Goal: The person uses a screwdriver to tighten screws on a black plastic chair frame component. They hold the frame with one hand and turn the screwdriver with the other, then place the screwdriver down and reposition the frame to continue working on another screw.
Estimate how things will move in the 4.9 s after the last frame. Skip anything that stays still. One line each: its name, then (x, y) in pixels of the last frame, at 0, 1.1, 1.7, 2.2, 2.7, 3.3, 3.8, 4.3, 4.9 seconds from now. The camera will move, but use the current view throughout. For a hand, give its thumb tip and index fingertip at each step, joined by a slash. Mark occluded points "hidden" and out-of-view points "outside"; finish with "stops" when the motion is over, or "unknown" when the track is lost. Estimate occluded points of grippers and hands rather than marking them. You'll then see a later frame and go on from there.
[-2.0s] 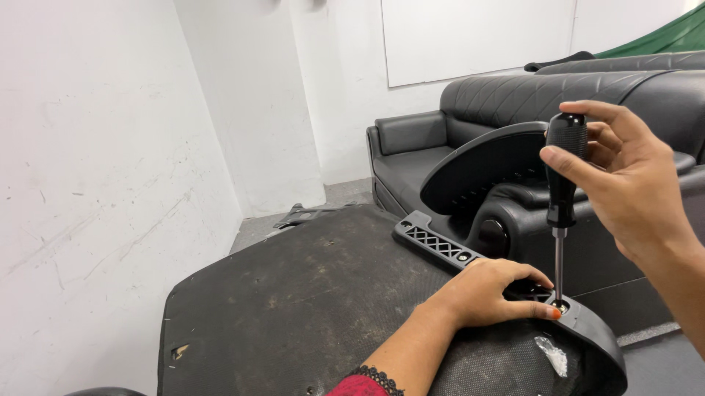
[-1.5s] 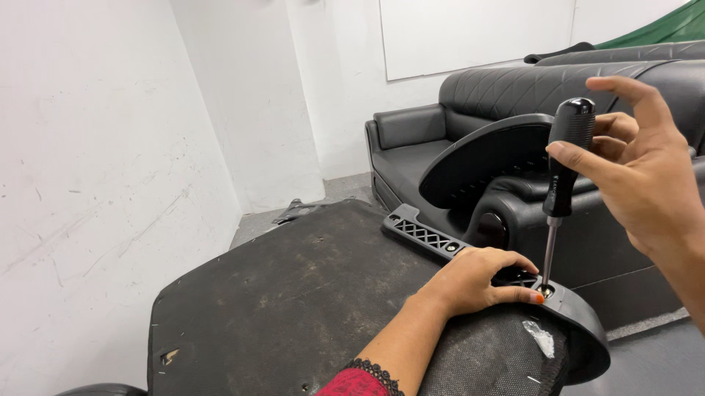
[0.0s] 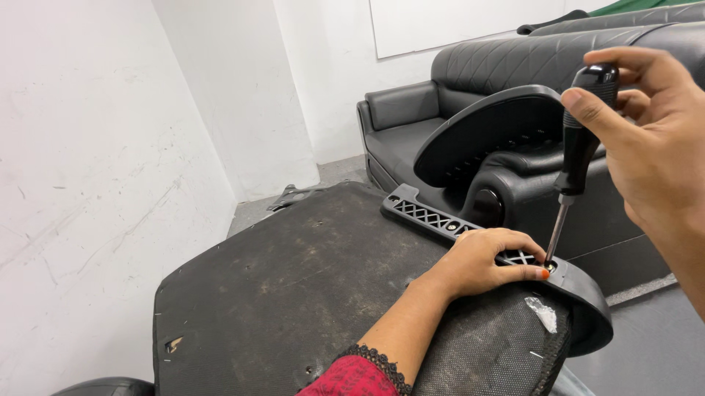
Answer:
right hand: (570, 99)/(601, 59) (587, 89)/(602, 59) (595, 78)/(601, 60) (590, 86)/(630, 48) (591, 86)/(611, 66) (596, 76)/(593, 55) (590, 83)/(614, 58) (594, 83)/(621, 64) (608, 73)/(596, 54)

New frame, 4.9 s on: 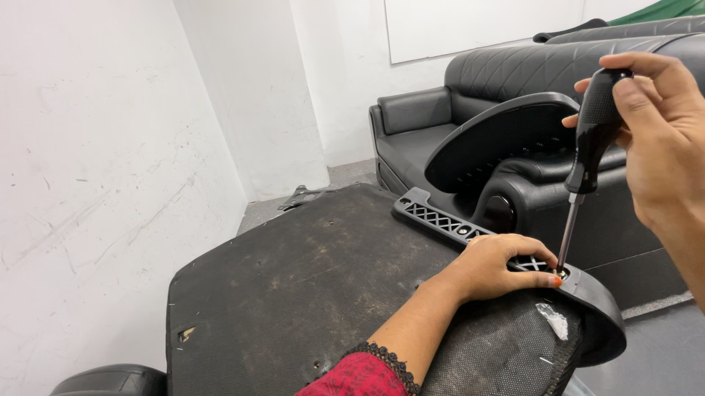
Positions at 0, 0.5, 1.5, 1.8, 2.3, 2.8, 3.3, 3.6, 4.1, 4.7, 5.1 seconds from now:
black-handled screwdriver: (583, 178) (574, 180) (582, 181) (579, 176) (576, 178) (566, 177) (566, 175) (570, 178) (566, 175) (575, 174) (576, 175)
right hand: (623, 83)/(612, 65) (596, 98)/(604, 61) (572, 96)/(589, 69) (603, 84)/(601, 58) (570, 99)/(590, 65) (558, 105)/(572, 71) (575, 92)/(566, 70) (554, 105)/(570, 77) (568, 98)/(566, 74) (590, 97)/(598, 60) (567, 109)/(598, 72)

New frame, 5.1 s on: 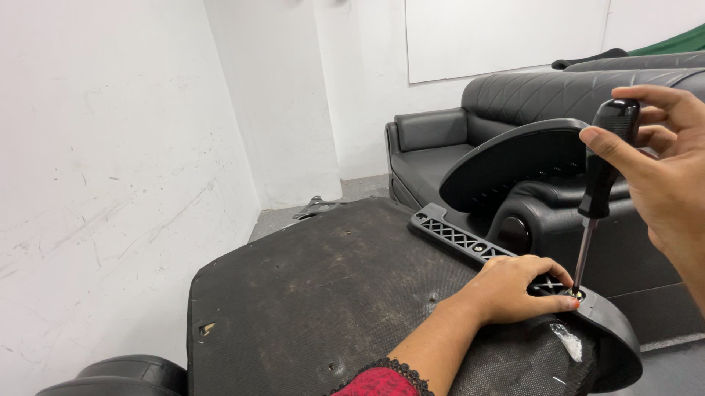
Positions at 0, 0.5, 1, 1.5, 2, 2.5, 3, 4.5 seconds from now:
right hand: (587, 138)/(619, 105) (578, 146)/(617, 102) (591, 140)/(609, 88) (582, 149)/(629, 97) (592, 139)/(636, 103) (593, 136)/(622, 93) (582, 131)/(612, 101) (585, 130)/(584, 104)

